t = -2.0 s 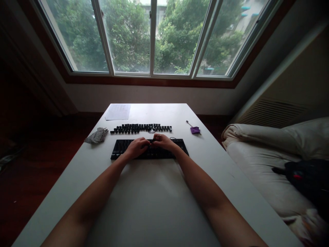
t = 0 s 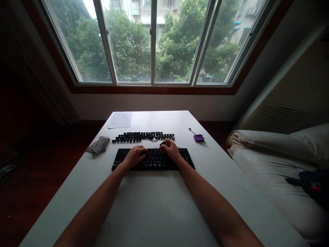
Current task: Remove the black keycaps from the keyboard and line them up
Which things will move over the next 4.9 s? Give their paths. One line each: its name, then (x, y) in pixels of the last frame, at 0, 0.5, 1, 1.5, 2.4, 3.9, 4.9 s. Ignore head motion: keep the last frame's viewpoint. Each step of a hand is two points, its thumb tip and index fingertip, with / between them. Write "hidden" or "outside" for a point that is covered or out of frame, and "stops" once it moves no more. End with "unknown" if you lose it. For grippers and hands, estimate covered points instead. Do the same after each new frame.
black keycap puller: (162, 144) (162, 144) (162, 144) (161, 144) (161, 145) (154, 151) (158, 148)
small black keycap: (146, 151) (145, 147) (143, 139) (144, 138) (143, 140) stops
left hand: (145, 155)/(148, 152) (144, 151)/(146, 148) (142, 141)/(144, 140) (143, 141)/(147, 138) (142, 141)/(144, 139) (148, 154)/(151, 153) (152, 152)/(154, 149)
right hand: (161, 145)/(164, 145) (161, 145)/(164, 145) (162, 146)/(164, 146) (162, 146)/(163, 146) (161, 147)/(162, 147) (156, 157)/(155, 156) (158, 150)/(160, 149)

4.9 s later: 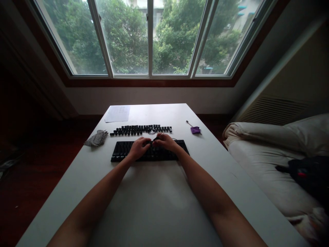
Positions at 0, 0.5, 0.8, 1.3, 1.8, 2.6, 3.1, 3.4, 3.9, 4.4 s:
small black keycap: (152, 142) (143, 132) (144, 132) (144, 132) (144, 132) (141, 133) (141, 133) (141, 133) (141, 133) hidden
small black keycap: hidden hidden hidden hidden hidden hidden (154, 142) (154, 142) (154, 141) (145, 134)
left hand: (149, 144)/(151, 141) (142, 134)/(144, 132) (144, 133)/(145, 132) (144, 133)/(145, 132) (145, 134)/(146, 132) (149, 142)/(150, 142) (152, 145)/(154, 143) (151, 144)/(154, 142) (152, 143)/(155, 141) (145, 136)/(147, 134)
right hand: (155, 142)/(157, 140) (157, 140)/(159, 139) (157, 140)/(159, 139) (157, 140)/(159, 139) (157, 138)/(159, 136) (159, 148)/(158, 146) (158, 142)/(158, 139) (158, 142)/(158, 140) (157, 141)/(159, 139) (158, 139)/(161, 137)

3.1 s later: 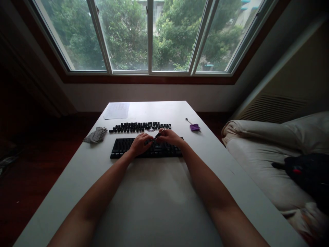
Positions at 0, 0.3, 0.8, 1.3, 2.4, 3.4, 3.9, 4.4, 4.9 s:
small black keycap: (154, 139) (154, 139) (153, 138) (145, 131) (146, 128) (143, 130) stops
left hand: (151, 142)/(154, 140) (151, 141)/(154, 139) (151, 140)/(155, 138) (144, 133)/(147, 131) (146, 130)/(146, 128) (150, 137)/(151, 137) (156, 148)/(157, 145) stops
right hand: (158, 139)/(158, 136) (157, 139)/(157, 137) (156, 139)/(159, 136) (158, 136)/(160, 134) (159, 134)/(162, 131) (159, 133)/(159, 133) (163, 128)/(161, 127) (161, 127)/(161, 129) (161, 137)/(160, 138)

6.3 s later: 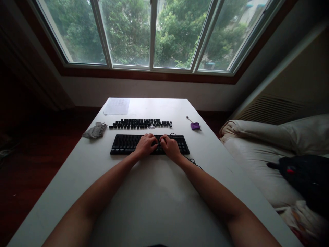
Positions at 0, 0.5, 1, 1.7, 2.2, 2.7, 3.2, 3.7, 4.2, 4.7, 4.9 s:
black keycap puller: (160, 141) (163, 142) (163, 141) (169, 141) (169, 141) (168, 142) (167, 142) (168, 138) (174, 134) (176, 130) (178, 128)
wide black keycap: (158, 142) (159, 143) (159, 140) (153, 129) stops
left hand: (157, 145)/(157, 144) (158, 145)/(158, 143) (158, 143)/(159, 141) (151, 130)/(152, 129) (150, 128)/(151, 127) (150, 128)/(151, 127) (151, 128)/(151, 126) (151, 128)/(152, 125) (154, 142)/(155, 140) (163, 152)/(164, 147) (163, 155)/(165, 147)
right hand: (163, 140)/(161, 141) (166, 139)/(164, 140) (167, 140)/(164, 140) (172, 141)/(169, 141) (172, 141)/(169, 141) (170, 142)/(168, 142) (169, 143)/(168, 143) (170, 141)/(167, 139) (173, 135)/(170, 129) (177, 132)/(177, 129) (178, 132)/(179, 126)

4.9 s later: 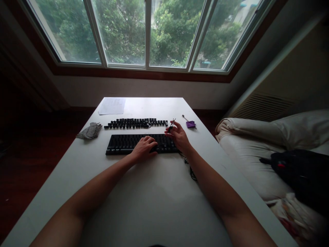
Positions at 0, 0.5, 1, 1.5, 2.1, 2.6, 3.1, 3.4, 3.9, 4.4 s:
black keycap puller: (171, 126) (173, 128) (178, 126) (171, 130) (169, 131) (169, 133) (170, 134) (174, 133) (176, 132) (163, 134)
left hand: (157, 153)/(159, 145) (154, 151)/(155, 143) (154, 151)/(156, 143) (154, 152)/(156, 143) (154, 151)/(156, 143) (154, 151)/(156, 143) (154, 151)/(156, 143) (154, 151)/(156, 143) (154, 151)/(156, 143) (155, 145)/(156, 141)
right hand: (171, 130)/(172, 124) (173, 129)/(174, 127) (178, 125)/(173, 125) (172, 129)/(169, 130) (170, 131)/(169, 133) (168, 135)/(167, 136) (170, 136)/(169, 137) (175, 134)/(173, 135) (177, 131)/(176, 132) (163, 135)/(161, 135)

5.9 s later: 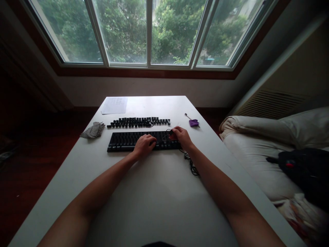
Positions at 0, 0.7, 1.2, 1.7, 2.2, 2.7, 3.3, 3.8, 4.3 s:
left hand: (155, 143)/(157, 142) (162, 144)/(160, 143) (152, 136)/(151, 136) (149, 138)/(151, 134) (148, 137)/(151, 136) stops

